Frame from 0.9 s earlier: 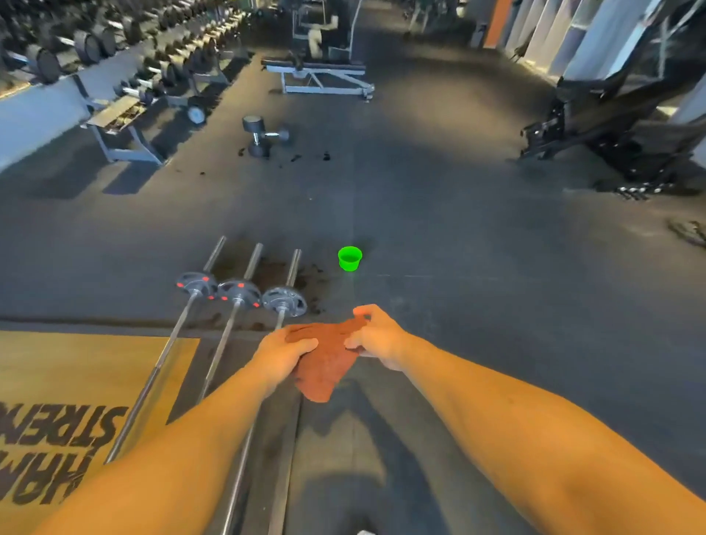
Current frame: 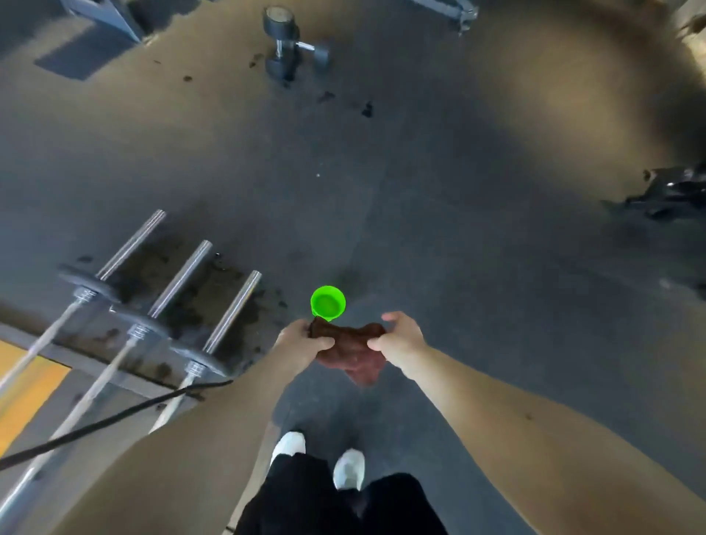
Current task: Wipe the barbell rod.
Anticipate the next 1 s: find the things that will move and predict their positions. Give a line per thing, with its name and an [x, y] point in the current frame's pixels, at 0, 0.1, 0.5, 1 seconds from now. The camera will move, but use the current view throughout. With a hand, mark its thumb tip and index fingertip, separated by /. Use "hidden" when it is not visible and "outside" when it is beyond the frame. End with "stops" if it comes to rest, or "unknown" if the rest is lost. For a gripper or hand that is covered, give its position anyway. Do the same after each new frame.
reddish-brown cloth: [351, 350] [349, 322] [331, 282] [315, 293]
left hand: [340, 344]/[327, 338] [337, 325]/[321, 315] [325, 289]/[316, 286] [319, 300]/[304, 298]
right hand: [367, 343]/[379, 316] [367, 312]/[368, 289] [340, 273]/[332, 264] [327, 290]/[320, 286]

